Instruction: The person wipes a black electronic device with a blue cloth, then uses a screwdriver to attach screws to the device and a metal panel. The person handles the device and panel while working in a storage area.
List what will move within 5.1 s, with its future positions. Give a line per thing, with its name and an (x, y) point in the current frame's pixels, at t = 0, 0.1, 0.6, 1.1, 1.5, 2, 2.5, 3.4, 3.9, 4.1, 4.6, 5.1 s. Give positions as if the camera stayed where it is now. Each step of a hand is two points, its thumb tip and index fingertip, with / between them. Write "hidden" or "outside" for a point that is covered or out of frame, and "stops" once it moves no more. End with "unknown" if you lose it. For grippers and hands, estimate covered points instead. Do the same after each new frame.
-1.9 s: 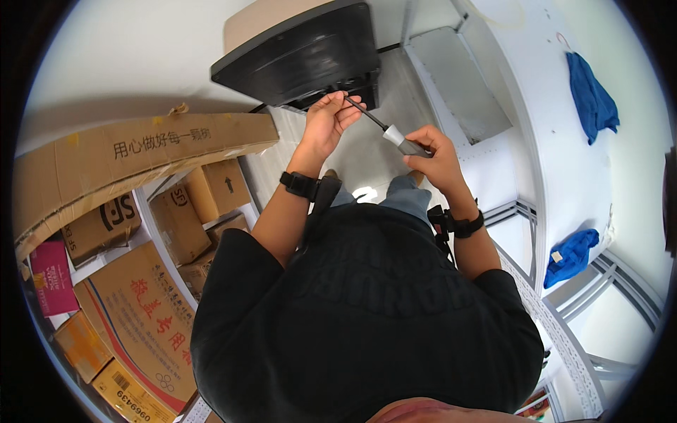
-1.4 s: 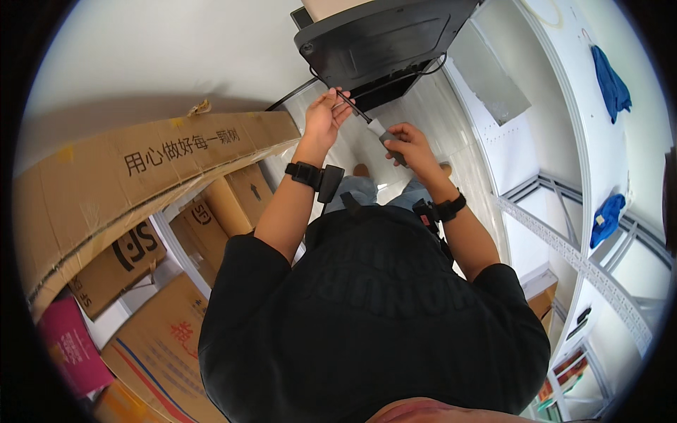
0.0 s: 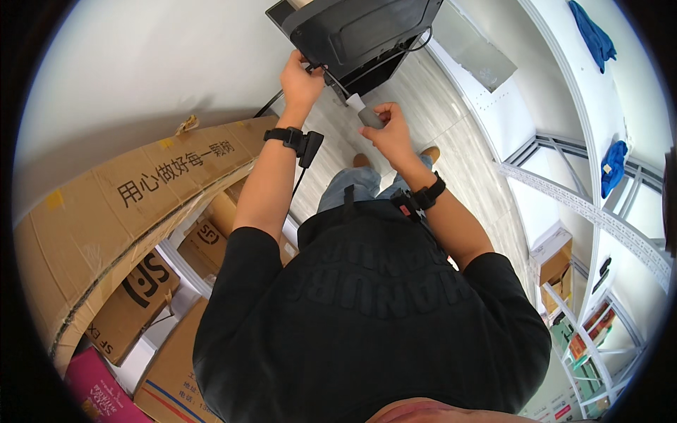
gray-handled screwdriver: (354, 102) (353, 101) (354, 99) (354, 100) (352, 99) (360, 100) (391, 114) (537, 105) (581, 115) (581, 112) (558, 87) (480, 80)
small screw: hidden hidden hidden hidden hidden hidden hidden hidden (583, 67) (586, 65) (561, 44) (453, 46)
left hand: (319, 67)/(310, 58) (318, 67)/(309, 57) (320, 66)/(309, 55) (320, 66)/(308, 56) (316, 67)/(307, 61) (317, 66)/(307, 59) (317, 62)/(307, 52) (506, 66)/(504, 63) (567, 60)/(565, 53) (570, 61)/(568, 57) (538, 35)/(538, 39) (433, 46)/(436, 49)
right hand: (364, 121)/(372, 108) (363, 119)/(371, 110) (367, 109)/(375, 106) (368, 104)/(369, 112) (366, 103)/(368, 107) (381, 104)/(375, 110) (412, 119)/(406, 124) (539, 120)/(536, 119) (581, 128)/(579, 126) (582, 126)/(580, 124) (565, 102)/(562, 99) (495, 94)/(497, 86)

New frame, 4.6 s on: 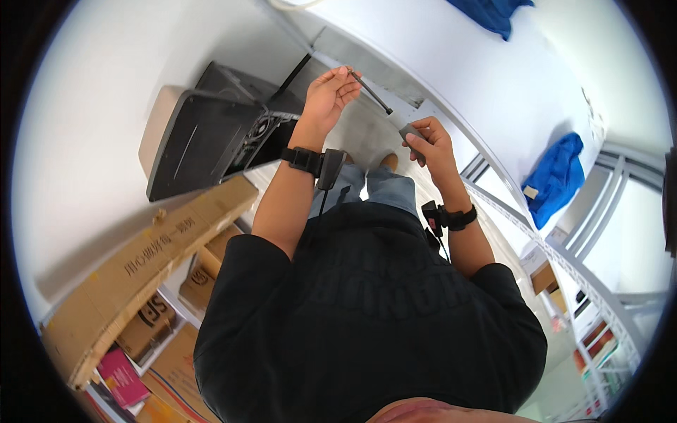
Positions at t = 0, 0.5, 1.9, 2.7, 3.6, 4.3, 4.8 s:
gray-handled screwdriver: (395, 118) (304, 153) (245, 200) (244, 197) (245, 197) (241, 198) (252, 203)
small screw: (350, 72) (266, 139) (225, 179) hidden hidden hidden hidden
left hand: (343, 68)/(350, 71) (260, 138)/(266, 137) (224, 180)/(220, 179) (225, 180)/(219, 176) (226, 179)/(220, 177) (225, 178)/(219, 177) (225, 175)/(220, 172)
right hand: (409, 134)/(411, 129) (315, 164)/(318, 154) (248, 210)/(256, 201) (248, 206)/(256, 201) (248, 205)/(255, 202) (242, 202)/(251, 202) (255, 208)/(262, 208)

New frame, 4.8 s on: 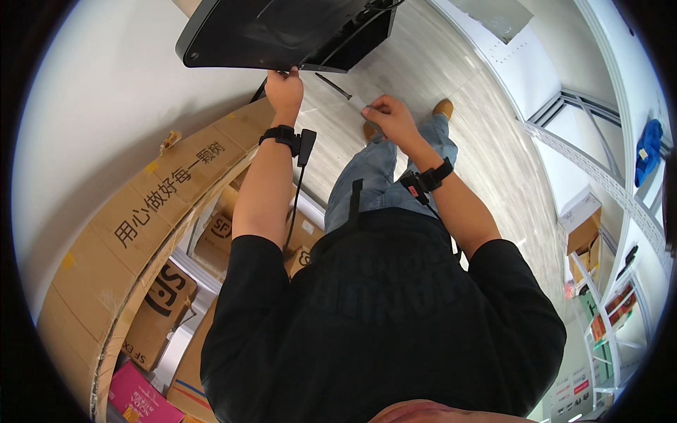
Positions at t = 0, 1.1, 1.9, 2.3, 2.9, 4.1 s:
gray-handled screwdriver: (355, 103) (451, 59) (466, 41) (475, 37) (474, 21) (486, 33)
metal panel with round vent: (494, 14) (494, 14) (494, 14) (494, 14) (489, 2) (478, 15)
left hand: (294, 67)/(284, 63) (453, 60)/(449, 54) (475, 39)/(473, 41) (483, 33)/(482, 36) (485, 22)/(477, 19) (495, 32)/(495, 32)
right hand: (364, 110)/(370, 112) (464, 74)/(462, 68) (530, 47)/(531, 50) (526, 44)/(528, 45) (523, 46)/(521, 43) (509, 40)/(505, 41)

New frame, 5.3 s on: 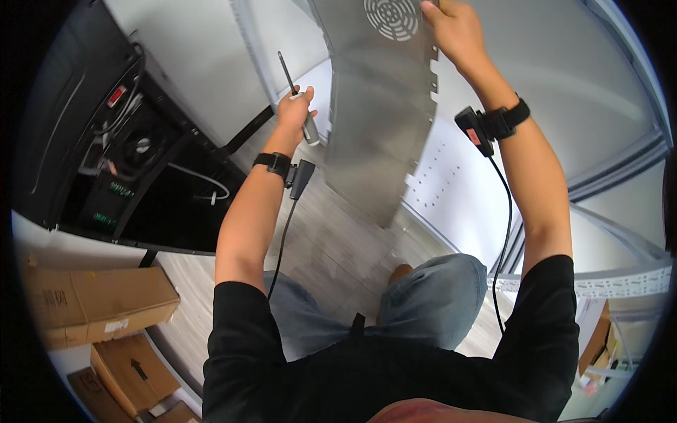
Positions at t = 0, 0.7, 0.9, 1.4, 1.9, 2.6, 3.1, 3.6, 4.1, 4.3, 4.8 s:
gray-handled screwdriver: (297, 99) (262, 174) (232, 211) (159, 269) (155, 262) (151, 261) (146, 256) stops
metal panel with round vent: (379, 106) (343, 133) (301, 149) (210, 207) (198, 204) (193, 210) (192, 211) (193, 204) (188, 201) stops
small dark screw: hidden hidden hidden hidden hidden hidden hidden hidden (216, 108) (220, 102) (231, 74)
left hand: (312, 89)/(303, 89) (271, 157)/(270, 158) (234, 189)/(237, 194) (153, 249)/(158, 251) (150, 243)/(155, 246) (146, 241)/(151, 244) (142, 236)/(146, 237) stops
right hand: (424, 8)/(438, 21) (438, 38)/(443, 57) (403, 26)/(403, 45) (266, 63)/(269, 70) (244, 100)/(235, 103) (229, 121)/(219, 116) (225, 119)/(221, 112) (219, 141)/(202, 131) (227, 110)/(218, 106) (227, 105)/(223, 101) (230, 84)/(229, 76)

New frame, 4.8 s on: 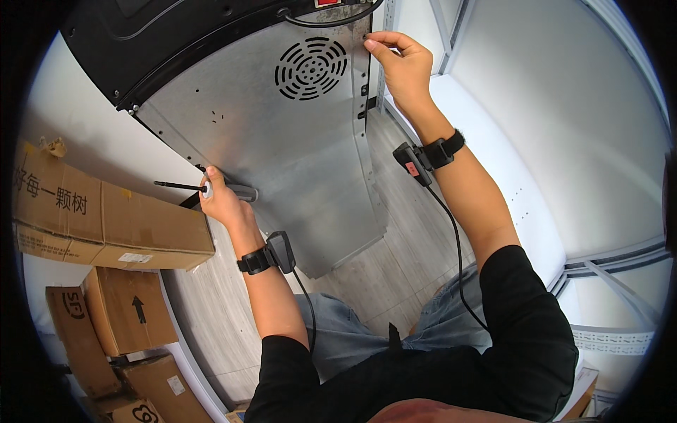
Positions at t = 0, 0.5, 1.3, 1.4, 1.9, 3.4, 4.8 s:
gray-handled screwdriver: (206, 189) (207, 190) (210, 193) (206, 198) (313, 172) (530, 184) (298, 161)
metal panel with round vent: (280, 143) (282, 143) (284, 144) (282, 146) (279, 129) (279, 129) (364, 185)
left hand: (210, 166)/(212, 167) (210, 166)/(213, 167) (212, 170)/(211, 177) (207, 173)/(206, 180) (330, 159)/(328, 159) (503, 187)/(500, 185) (322, 237)/(322, 233)
right hand: (367, 44)/(366, 38) (365, 36)/(370, 28) (366, 34)/(370, 31) (365, 35)/(371, 30) (384, 75)/(384, 70) (531, 192)/(527, 195) (320, 180)/(344, 164)

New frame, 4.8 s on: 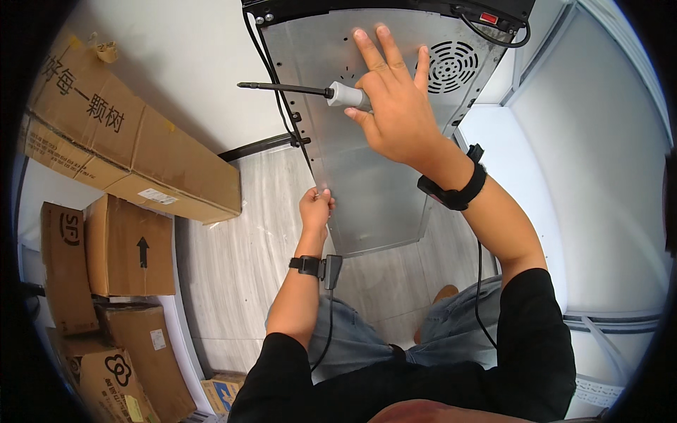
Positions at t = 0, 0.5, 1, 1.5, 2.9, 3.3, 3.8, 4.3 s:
gray-handled screwdriver: (338, 94) (349, 87) (351, 85) (355, 86) (451, 116) (526, 141) (526, 136) (526, 130)
metal panel with round vent: (370, 137) (373, 134) (374, 142) (379, 140) (395, 117) stops
left hand: (328, 191)/(328, 188) (325, 186)/(326, 186) (285, 159)/(288, 157) (291, 71)/(286, 64) (299, 66)/(287, 62) (485, 89)/(489, 94) (499, 80)/(504, 83) (498, 80)/(504, 82)
right hand: (351, 109)/(370, 97) (361, 101)/(377, 90) (367, 96)/(378, 82) (369, 97)/(381, 85) (453, 148)/(463, 120) (531, 178)/(544, 161) (535, 176)/(551, 161) (539, 167)/(561, 153)

